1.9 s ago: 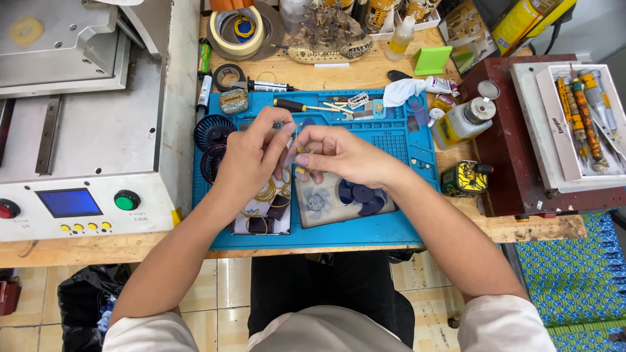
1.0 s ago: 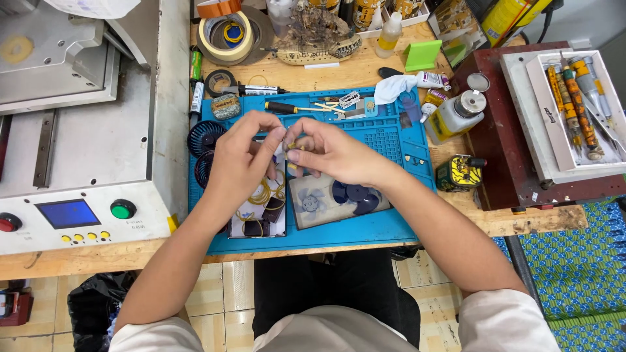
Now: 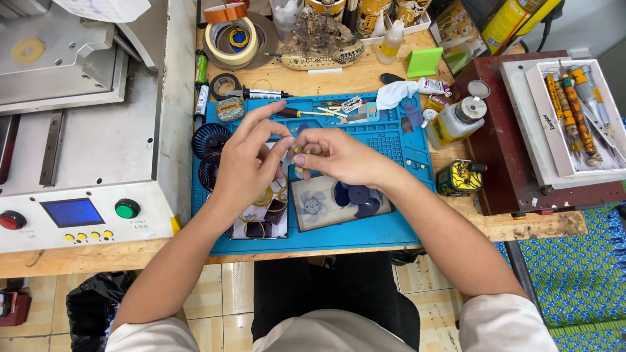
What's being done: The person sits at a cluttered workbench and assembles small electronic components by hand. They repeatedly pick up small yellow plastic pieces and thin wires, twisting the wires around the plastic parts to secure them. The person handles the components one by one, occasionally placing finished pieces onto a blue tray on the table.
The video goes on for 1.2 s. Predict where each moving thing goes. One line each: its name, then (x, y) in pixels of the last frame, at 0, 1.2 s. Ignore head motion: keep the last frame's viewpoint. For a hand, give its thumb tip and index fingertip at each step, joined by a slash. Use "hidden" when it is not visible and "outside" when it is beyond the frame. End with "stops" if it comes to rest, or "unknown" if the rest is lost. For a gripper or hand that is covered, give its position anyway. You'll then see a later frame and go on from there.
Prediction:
small translucent fan-shaped plastic piece with yellow tabs: (296, 154) (305, 125)
right hand: (295, 157)/(289, 156) (309, 119)/(302, 115)

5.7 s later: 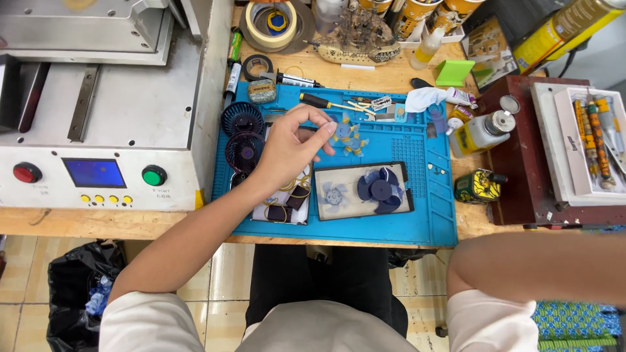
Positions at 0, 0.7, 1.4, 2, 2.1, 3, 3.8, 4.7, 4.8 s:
small translucent fan-shaped plastic piece with yellow tabs: (342, 130) (348, 129) (362, 127) (352, 141) (352, 135) (359, 137) (354, 143) (367, 132) (370, 132)
left hand: (332, 125)/(328, 133) (337, 124)/(334, 131) (344, 136)/(344, 132) (343, 134)/(344, 135) (344, 134)/(343, 133) (342, 139)/(345, 137) (339, 141)/(342, 139) (358, 152)/(360, 149) (357, 151)/(359, 149)

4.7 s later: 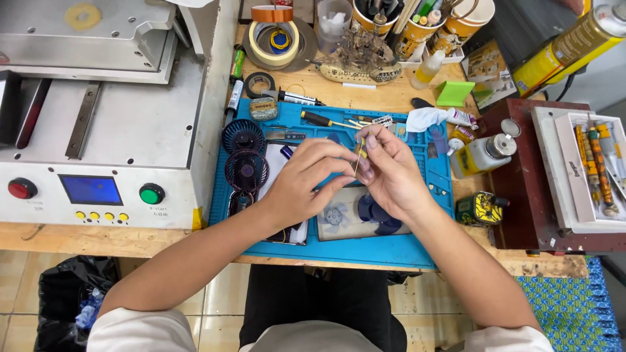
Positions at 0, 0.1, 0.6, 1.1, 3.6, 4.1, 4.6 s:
small translucent fan-shaped plastic piece with yellow tabs: (362, 154) (364, 154) (349, 165) (360, 149) (293, 126) outside outside
left hand: (352, 174)/(354, 171) (351, 174)/(353, 172) (335, 158)/(336, 155) (341, 160)/(345, 158) (290, 132)/(281, 113) outside outside
right hand: (371, 138)/(358, 137) (372, 138)/(361, 137) (343, 177)/(341, 150) (360, 143)/(354, 135) unknown

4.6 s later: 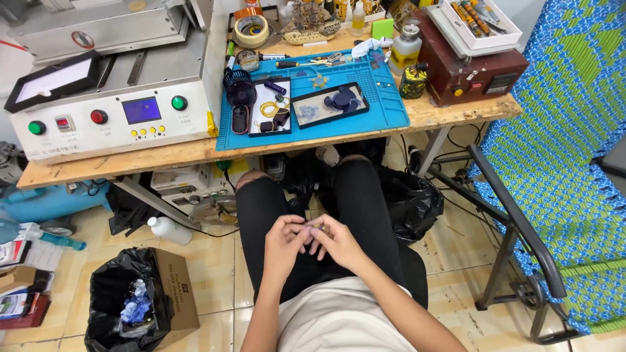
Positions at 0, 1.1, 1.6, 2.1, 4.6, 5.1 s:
small translucent fan-shaped plastic piece with yellow tabs: (313, 226) hidden hidden hidden hidden (310, 201)
left hand: (308, 228)/(303, 221) (318, 177)/(325, 179) (322, 185)/(295, 188) (182, 233)/(203, 264) unknown
right hand: (310, 228)/(305, 226) (339, 168)/(335, 172) (314, 187)/(317, 192) (302, 191)/(308, 194) (296, 202)/(298, 196) (299, 203)/(305, 207)

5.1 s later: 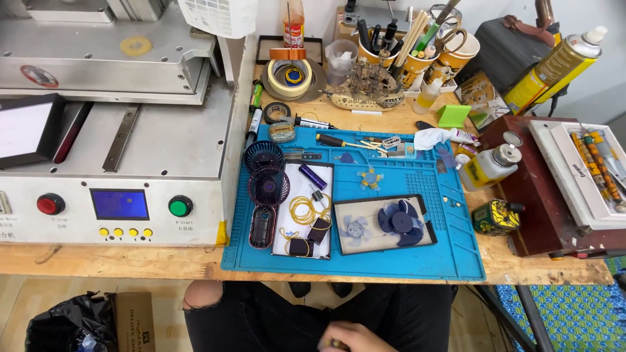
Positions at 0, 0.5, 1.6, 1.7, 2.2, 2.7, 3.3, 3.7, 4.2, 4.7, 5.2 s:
small translucent fan-shaped plastic piece with yellow tabs: (337, 344) (394, 134) (364, 149) (375, 139) (401, 128) (376, 144) (361, 156) (358, 155) (354, 154) (363, 156) (361, 154)
right hand: (325, 347)/(330, 348) (379, 131)/(380, 129) (366, 146)/(364, 136) (376, 137)/(376, 130) (400, 121)/(401, 114) (375, 141)/(374, 132) (359, 159)/(359, 145) (355, 163)/(354, 153) (356, 160)/(356, 161) (358, 163)/(358, 157) (356, 159)/(352, 160)

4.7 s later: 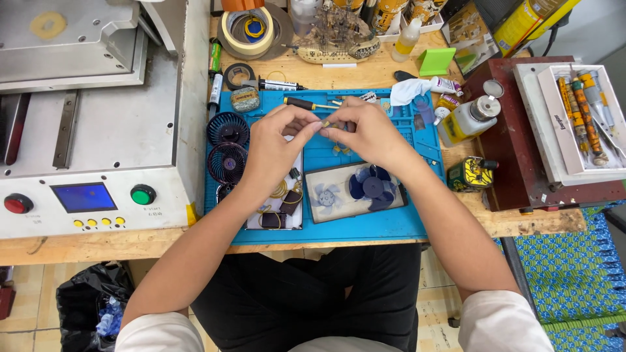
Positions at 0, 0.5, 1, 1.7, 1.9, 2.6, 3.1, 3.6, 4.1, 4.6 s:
small translucent fan-shaped plastic piece with yellow tabs: (331, 125) (329, 123) (327, 120) (325, 118) (319, 120) (319, 129) (326, 125) (331, 106) (319, 124) (315, 141)
left hand: (318, 125)/(319, 118) (319, 124)/(317, 119) (317, 123)/(314, 116) (311, 116)/(315, 107) (299, 110)/(307, 98) (313, 118)/(319, 113) (315, 122)/(318, 115) (315, 120)/(319, 114) (312, 117)/(313, 115) (309, 118)/(312, 122)
right hand: (328, 131)/(327, 125) (324, 128)/(321, 129) (324, 126)/(322, 119) (324, 123)/(324, 111) (321, 123)/(319, 115) (320, 131)/(312, 121) (318, 128)/(312, 119) (332, 103)/(330, 97) (323, 120)/(316, 117) (317, 141)/(313, 141)

